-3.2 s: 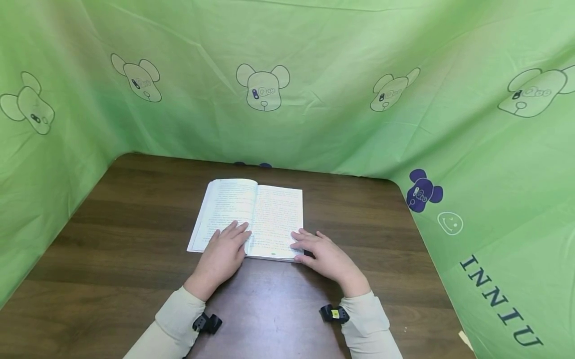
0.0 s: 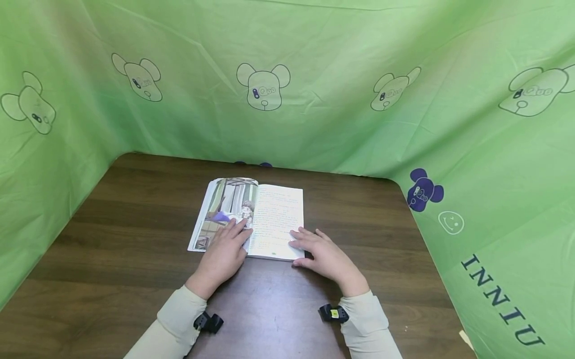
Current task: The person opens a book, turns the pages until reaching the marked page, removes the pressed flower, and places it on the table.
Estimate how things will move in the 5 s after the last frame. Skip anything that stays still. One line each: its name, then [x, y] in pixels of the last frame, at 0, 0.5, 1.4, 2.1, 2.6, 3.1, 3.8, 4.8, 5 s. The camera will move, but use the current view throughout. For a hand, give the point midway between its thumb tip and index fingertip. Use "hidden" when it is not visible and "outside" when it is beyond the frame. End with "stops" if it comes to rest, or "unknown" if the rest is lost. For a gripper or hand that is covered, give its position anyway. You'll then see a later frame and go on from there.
left hand: [263, 238] [267, 239] [271, 248] [270, 244] [258, 224] [261, 226] [262, 229] [258, 236] [257, 236]
right hand: [308, 254] [308, 253] [312, 250] [317, 234] [308, 244] stops

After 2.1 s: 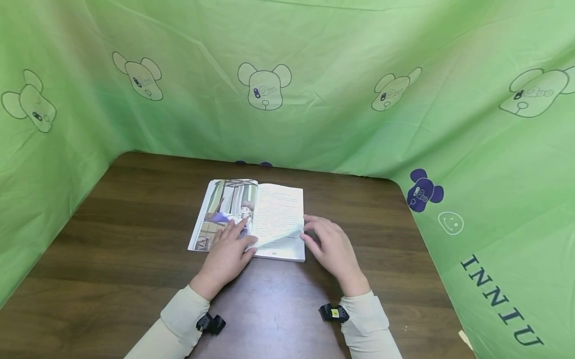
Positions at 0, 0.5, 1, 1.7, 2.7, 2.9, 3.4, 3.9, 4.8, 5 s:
left hand: [270, 244] [258, 223] [261, 225] [262, 229] [258, 236] stops
right hand: [318, 234] [308, 244] [308, 250] [309, 252] [309, 252] [308, 248] [294, 233] [283, 233] [289, 232] [291, 231]

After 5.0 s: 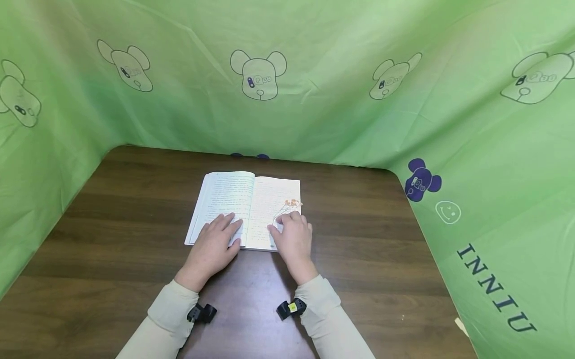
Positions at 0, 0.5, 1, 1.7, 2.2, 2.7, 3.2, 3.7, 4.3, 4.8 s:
pressed orange flower: [287, 207] [275, 201] [275, 201] [266, 204] [271, 197] [297, 188] [318, 189] [329, 194] [328, 197] [327, 201]
right hand: [288, 224] [292, 222] [291, 223] [295, 221] [300, 218] [322, 209] [342, 210] [353, 212] [353, 216] [351, 219]

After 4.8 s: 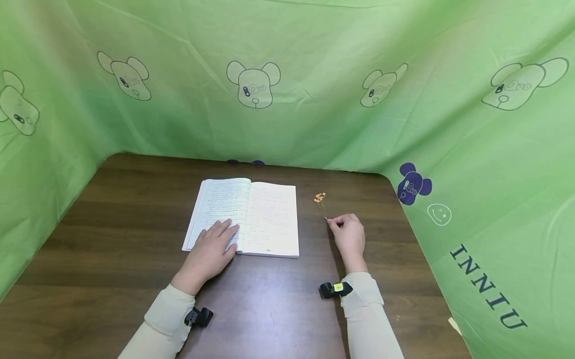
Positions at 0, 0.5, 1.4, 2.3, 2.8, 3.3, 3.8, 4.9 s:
right hand: [346, 222] [345, 223] [347, 215] [318, 223] [305, 234] [300, 240] [299, 249] [302, 248]

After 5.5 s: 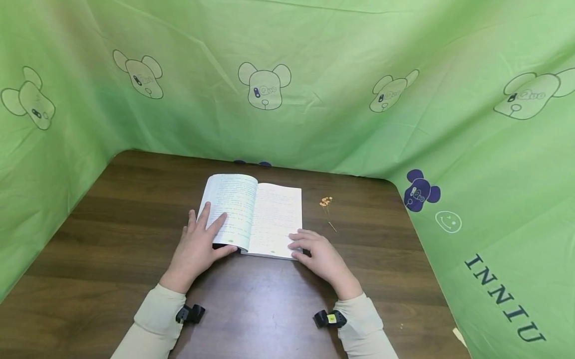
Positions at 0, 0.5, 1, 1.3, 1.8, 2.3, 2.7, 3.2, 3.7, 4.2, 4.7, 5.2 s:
paperback book with colorful cover: [251, 216] [251, 215] [252, 214] [252, 214] [253, 213] [256, 211] [258, 211] [266, 213] [271, 215] stops
left hand: [246, 231] [247, 230] [245, 220] [242, 217] [240, 211] [243, 199] [246, 193] [261, 195] [281, 208] [295, 221] [296, 230] [290, 238]
right hand: [306, 251] [306, 250] [304, 246] [304, 239] [300, 229] [292, 217] [292, 205] [291, 198] [293, 194] [299, 190] [303, 197] [310, 203]

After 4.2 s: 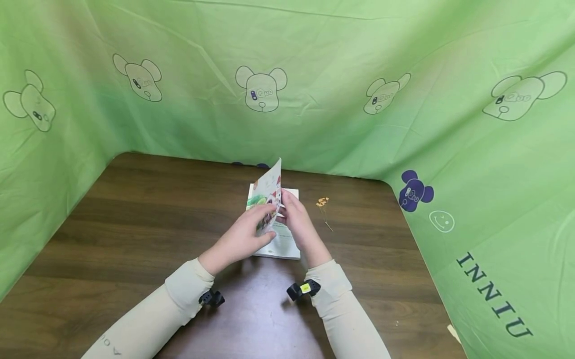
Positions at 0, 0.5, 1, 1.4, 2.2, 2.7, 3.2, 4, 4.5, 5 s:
left hand: [291, 220] [292, 229] [286, 237] [285, 240] [285, 243] stops
right hand: [295, 190] [299, 197] [306, 203] [310, 208] [318, 212] [326, 212] [330, 210] [304, 230] [296, 240] [296, 243]

